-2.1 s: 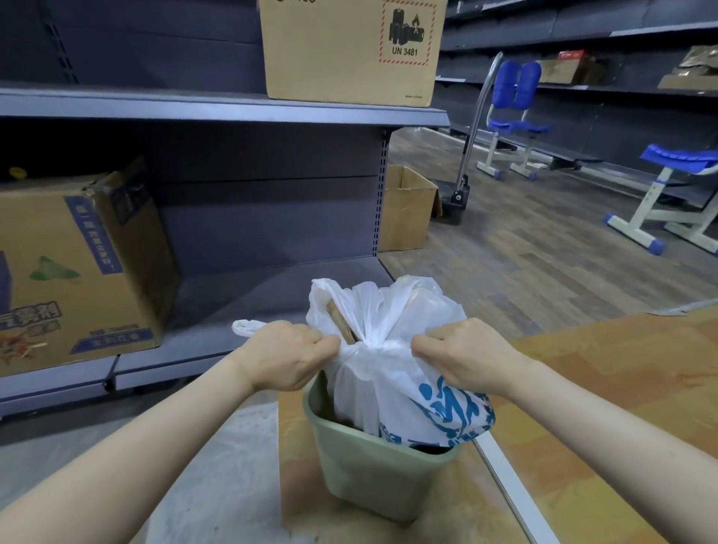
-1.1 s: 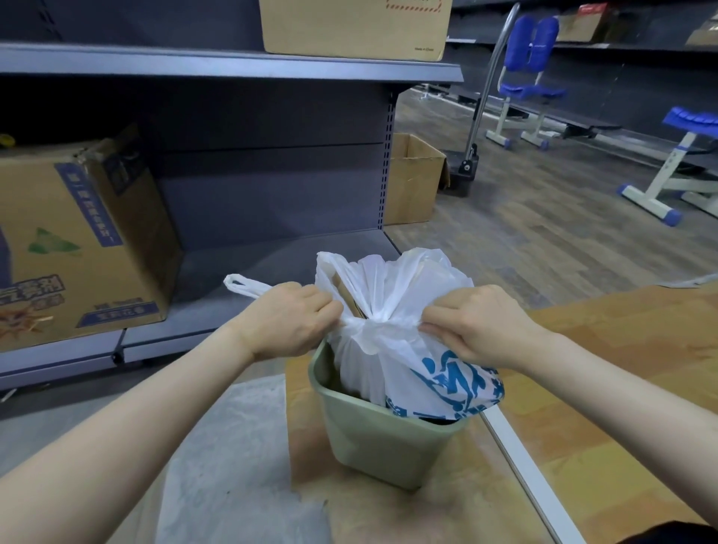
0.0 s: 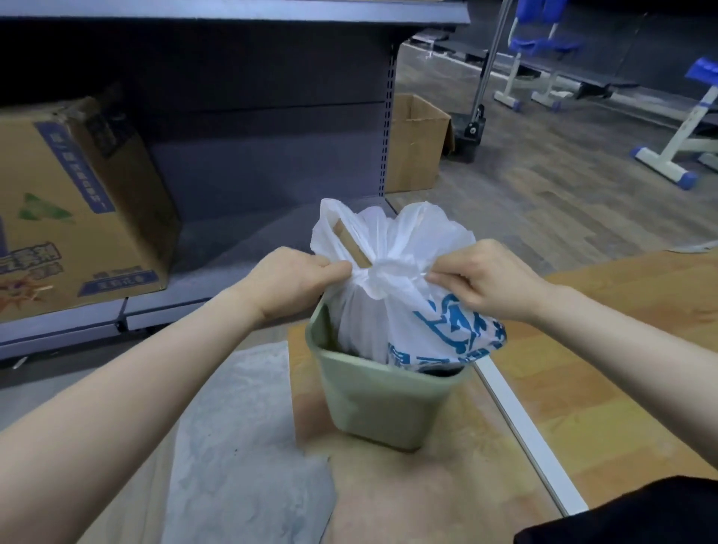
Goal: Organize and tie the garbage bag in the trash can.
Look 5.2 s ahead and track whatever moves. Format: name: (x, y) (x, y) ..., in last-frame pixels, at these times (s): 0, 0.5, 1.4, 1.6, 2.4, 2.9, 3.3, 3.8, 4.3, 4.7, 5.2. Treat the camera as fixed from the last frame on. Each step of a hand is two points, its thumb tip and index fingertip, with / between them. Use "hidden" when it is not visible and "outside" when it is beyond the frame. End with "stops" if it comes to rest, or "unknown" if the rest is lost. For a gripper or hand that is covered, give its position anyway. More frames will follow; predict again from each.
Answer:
white plastic garbage bag with blue print: (399, 292) (395, 304) (393, 305) (389, 303) (398, 231) (382, 252) (386, 274) (371, 287) (365, 282) (369, 288) (365, 293)
left hand: (298, 283)/(328, 274) (295, 274)/(305, 289) (329, 268)/(325, 304) (342, 291)/(333, 314) (311, 380)/(311, 368) (341, 328)/(307, 335) (320, 222)/(339, 208) (294, 288)/(295, 285) (289, 271)/(273, 279) (318, 234)/(324, 267) (331, 230)/(316, 273)
right hand: (427, 266)/(456, 287) (410, 272)/(445, 289) (372, 290)/(372, 286) (387, 276)/(386, 285) (391, 144)/(396, 141) (368, 177)/(371, 176) (355, 239)/(359, 244) (342, 244)/(346, 269) (388, 252)/(412, 272) (352, 229)/(352, 257) (347, 234)/(339, 262)

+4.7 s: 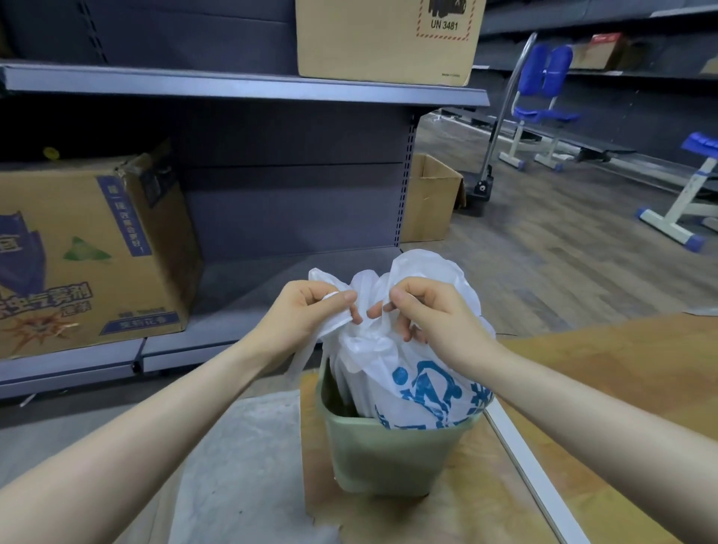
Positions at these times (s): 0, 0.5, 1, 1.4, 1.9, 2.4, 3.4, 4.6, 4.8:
left hand: (356, 292)/(359, 323) (371, 291)/(350, 329) (367, 335)/(345, 339) (366, 325)/(376, 318) (369, 303)/(382, 305) (377, 321)/(374, 322) (368, 324)/(374, 324) (355, 320)/(385, 312) (364, 318)/(385, 313)
right hand: (389, 289)/(390, 316) (385, 294)/(377, 321) (393, 294)/(393, 330) (394, 307)/(387, 330) (388, 311)/(380, 301) (382, 284)/(383, 290) (379, 292)/(373, 284) (386, 305)/(378, 315) (389, 295)/(380, 316)

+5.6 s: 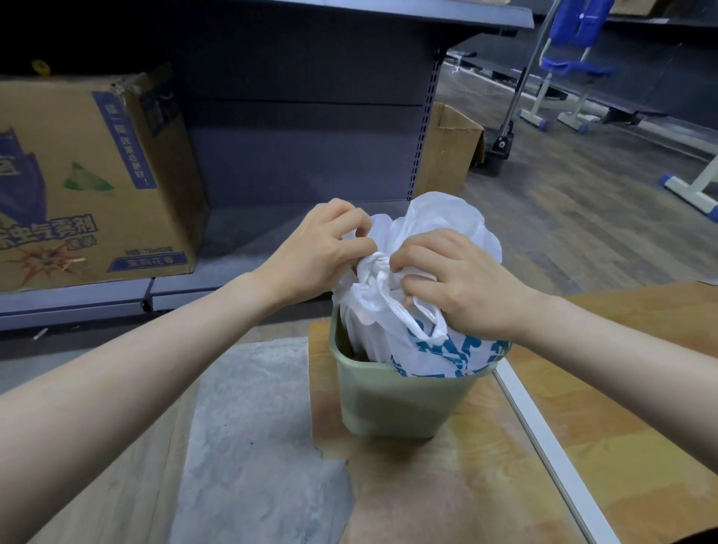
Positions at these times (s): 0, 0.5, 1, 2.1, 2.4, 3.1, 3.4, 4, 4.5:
left hand: (351, 242)/(359, 254) (333, 254)/(344, 264) (328, 254)/(339, 268) (365, 261)/(364, 254) (385, 274)/(378, 268) (371, 244)/(392, 255) (377, 239)/(380, 270) (365, 251)/(380, 262) (394, 241)/(410, 206)
right hand: (413, 269)/(410, 285) (447, 348)/(468, 335) (476, 325)/(501, 327) (387, 274)/(406, 274) (399, 276)/(419, 286) (402, 274)/(398, 296) (386, 294)/(410, 313) (427, 239)/(444, 272) (425, 232)/(416, 249)

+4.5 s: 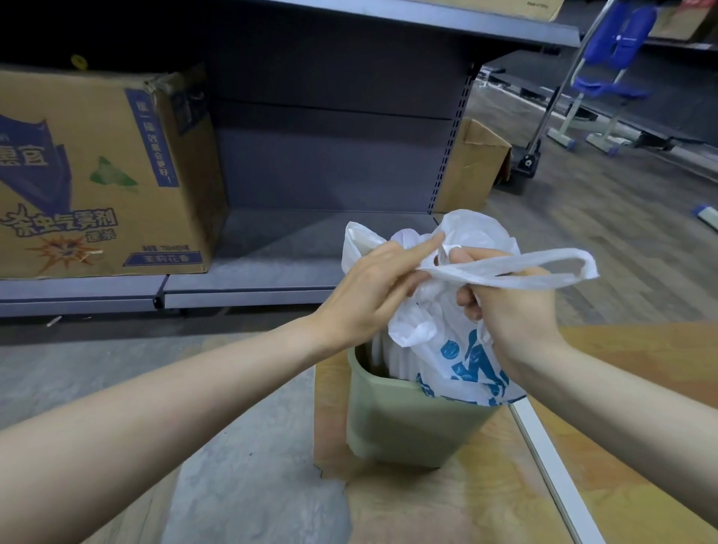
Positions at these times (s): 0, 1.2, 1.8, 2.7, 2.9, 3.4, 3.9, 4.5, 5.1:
left hand: (420, 263)/(439, 227) (406, 263)/(399, 256) (398, 263)/(413, 240) (402, 259)/(406, 268) (389, 267)/(394, 277) (379, 269)/(385, 276) (374, 287)/(382, 287) (362, 301)/(391, 298) (355, 284)/(372, 301)
right hand: (454, 255)/(444, 273) (417, 309)/(402, 299) (432, 277)/(426, 277) (439, 295)/(427, 285) (451, 292)/(445, 300) (461, 340)/(464, 352) (461, 371)/(452, 380) (454, 392)/(453, 396) (436, 362)/(481, 395)

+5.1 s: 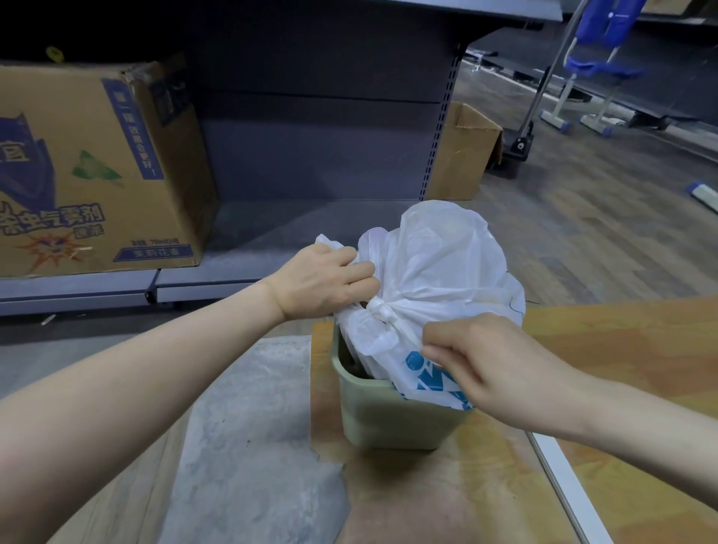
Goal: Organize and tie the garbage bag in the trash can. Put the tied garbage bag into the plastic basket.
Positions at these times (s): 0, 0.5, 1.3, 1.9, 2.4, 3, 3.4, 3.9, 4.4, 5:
white plastic garbage bag with blue print: (429, 303) (426, 302) (429, 303) (434, 291) (441, 261) (466, 143) outside hidden hidden hidden
left hand: (340, 268)/(357, 283) (340, 269)/(354, 281) (336, 272)/(355, 280) (325, 291)/(332, 283) (306, 347)/(324, 295) (223, 294)/(269, 219) outside unknown
right hand: (418, 338)/(461, 367) (419, 359)/(460, 383) (408, 342)/(461, 358) (438, 353)/(398, 325) (419, 283)/(376, 275) (472, 122)/(422, 125) outside unknown

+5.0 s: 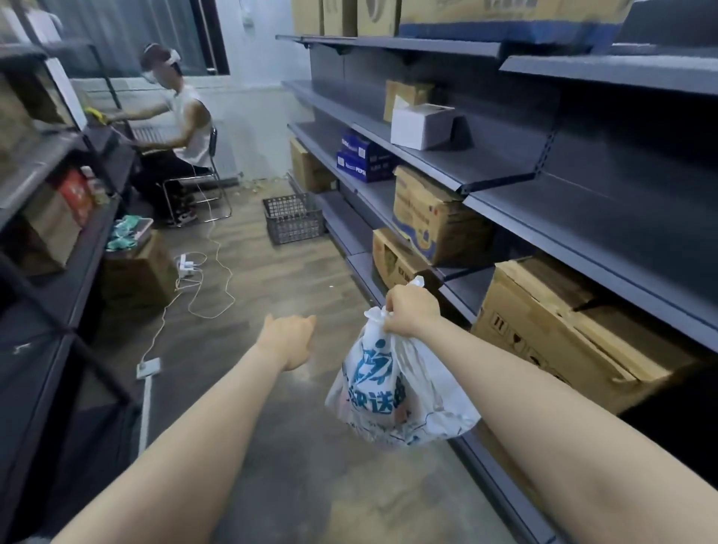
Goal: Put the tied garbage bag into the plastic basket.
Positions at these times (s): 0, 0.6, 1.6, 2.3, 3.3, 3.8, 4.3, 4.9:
white plastic garbage bag with blue print: (398, 381) (323, 248) (288, 170) (277, 144) (282, 143) (282, 171) (296, 193) (301, 206)
left hand: (306, 336)/(305, 329) (264, 234)/(262, 231) (250, 154)/(251, 154) (246, 134)/(247, 135) (263, 139)/(264, 139) (268, 166)/(269, 167) (277, 189)/(276, 189) (283, 198)/(283, 197)
right hand: (385, 317)/(390, 308) (319, 222)/(319, 214) (291, 155)/(289, 152) (281, 135)/(279, 131) (283, 142)/(283, 139) (282, 169)/(284, 169) (297, 191)/(300, 192) (302, 206)/(305, 207)

